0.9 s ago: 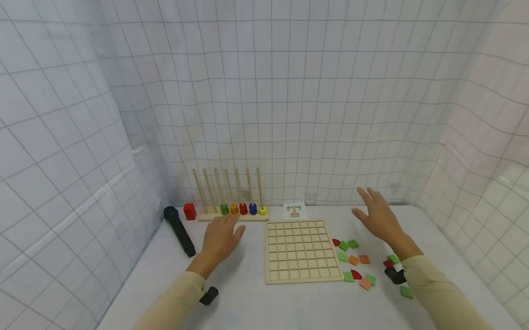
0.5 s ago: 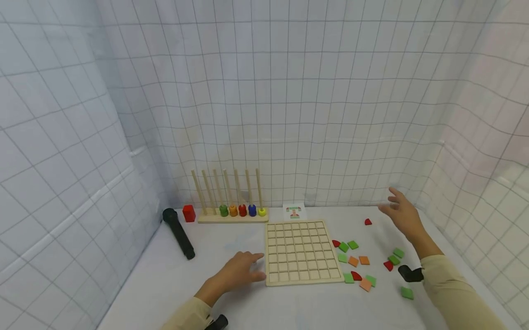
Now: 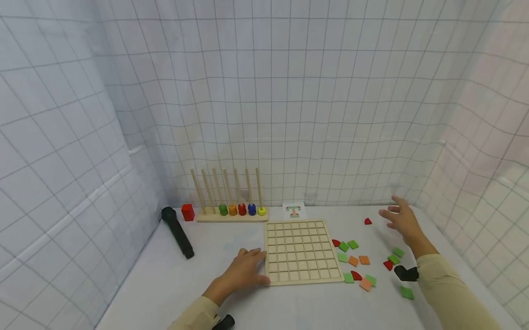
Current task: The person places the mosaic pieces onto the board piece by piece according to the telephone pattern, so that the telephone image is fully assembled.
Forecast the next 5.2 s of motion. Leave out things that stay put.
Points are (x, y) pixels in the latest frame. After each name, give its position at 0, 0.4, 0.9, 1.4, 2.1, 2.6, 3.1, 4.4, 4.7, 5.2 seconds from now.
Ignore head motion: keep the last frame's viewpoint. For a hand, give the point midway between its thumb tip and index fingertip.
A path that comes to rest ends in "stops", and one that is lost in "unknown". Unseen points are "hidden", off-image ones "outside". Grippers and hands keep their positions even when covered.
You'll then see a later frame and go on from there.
light green square tile: (398, 252) (398, 252) (398, 252) (398, 252) (398, 251) (399, 251) (400, 241) (317, 231) (315, 235) (314, 238)
right hand: (377, 202) (374, 209) (386, 232) (388, 246) (388, 250) (391, 251) (386, 235) (310, 229) (306, 234) (306, 237)

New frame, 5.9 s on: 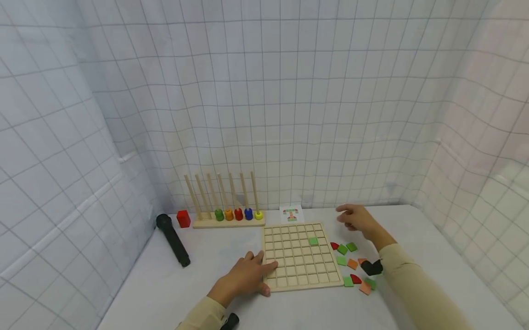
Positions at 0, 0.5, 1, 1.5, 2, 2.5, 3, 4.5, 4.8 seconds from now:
red quarter-circle tile: (366, 222) (366, 222) (365, 222) (365, 222) (369, 219) (360, 210) (348, 209) (311, 229) (311, 232)
right hand: (328, 214) (360, 214) (358, 224) (357, 223) (361, 218) (349, 210) (338, 208) (302, 231) (301, 232)

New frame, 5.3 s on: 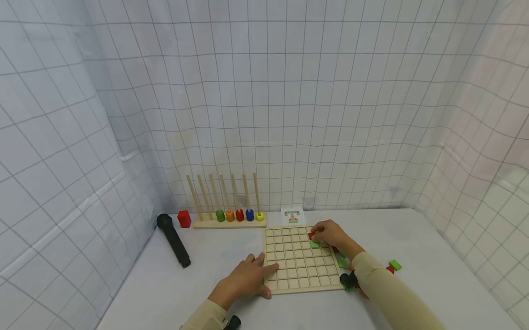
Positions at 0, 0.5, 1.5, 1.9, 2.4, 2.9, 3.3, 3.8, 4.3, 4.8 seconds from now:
green square tile: (353, 249) (353, 249) (353, 249) (353, 249) (352, 249) (354, 247) (355, 238) (351, 230) (340, 226) (323, 225)
right hand: (303, 235) (308, 225) (348, 237) (344, 246) (343, 250) (344, 249) (346, 239) (341, 229) (330, 226) (314, 226)

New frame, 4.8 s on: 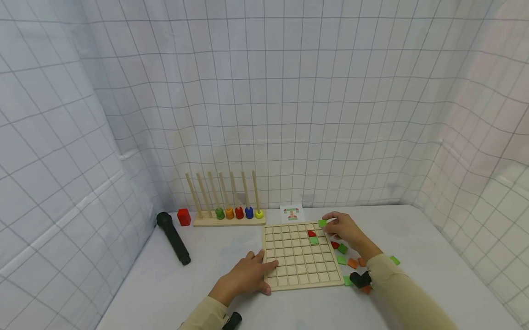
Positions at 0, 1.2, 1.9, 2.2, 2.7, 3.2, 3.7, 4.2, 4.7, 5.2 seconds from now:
green square tile: (322, 223) (302, 232) stops
green square tile: (343, 248) (343, 248) (343, 248) (343, 248) (343, 248) (343, 248) (343, 248) (344, 244) (352, 226) (346, 223)
right hand: (313, 223) (294, 233) (295, 229) (308, 223) (334, 229) (335, 241) (332, 248) (334, 245) (339, 226) (336, 222)

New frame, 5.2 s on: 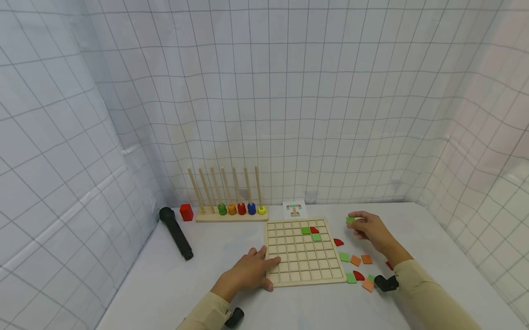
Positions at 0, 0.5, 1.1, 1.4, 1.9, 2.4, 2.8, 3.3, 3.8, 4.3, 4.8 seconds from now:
green square tile: (350, 220) (341, 215) (327, 212) (317, 214) (305, 219) (297, 228) (297, 231) stops
right hand: (340, 219) (331, 214) (318, 212) (307, 214) (296, 219) (287, 228) (287, 230) (299, 213) (359, 217) (400, 239) (389, 253)

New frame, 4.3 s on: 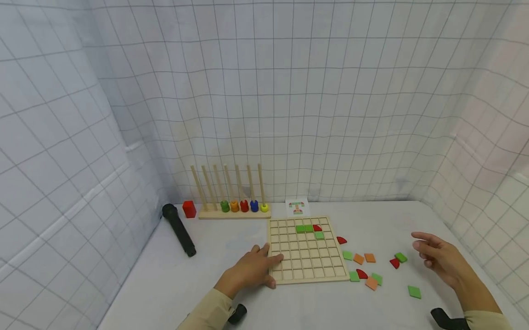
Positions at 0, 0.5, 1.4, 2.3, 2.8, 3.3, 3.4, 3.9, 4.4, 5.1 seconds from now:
green square tile: (401, 258) (401, 258) (405, 256) (372, 219) (348, 216) (330, 214) (329, 214) (320, 212) (302, 214) (294, 224)
right hand: (404, 238) (393, 252) (393, 256) (362, 218) (339, 215) (320, 214) (319, 213) (311, 212) (294, 212) (284, 225)

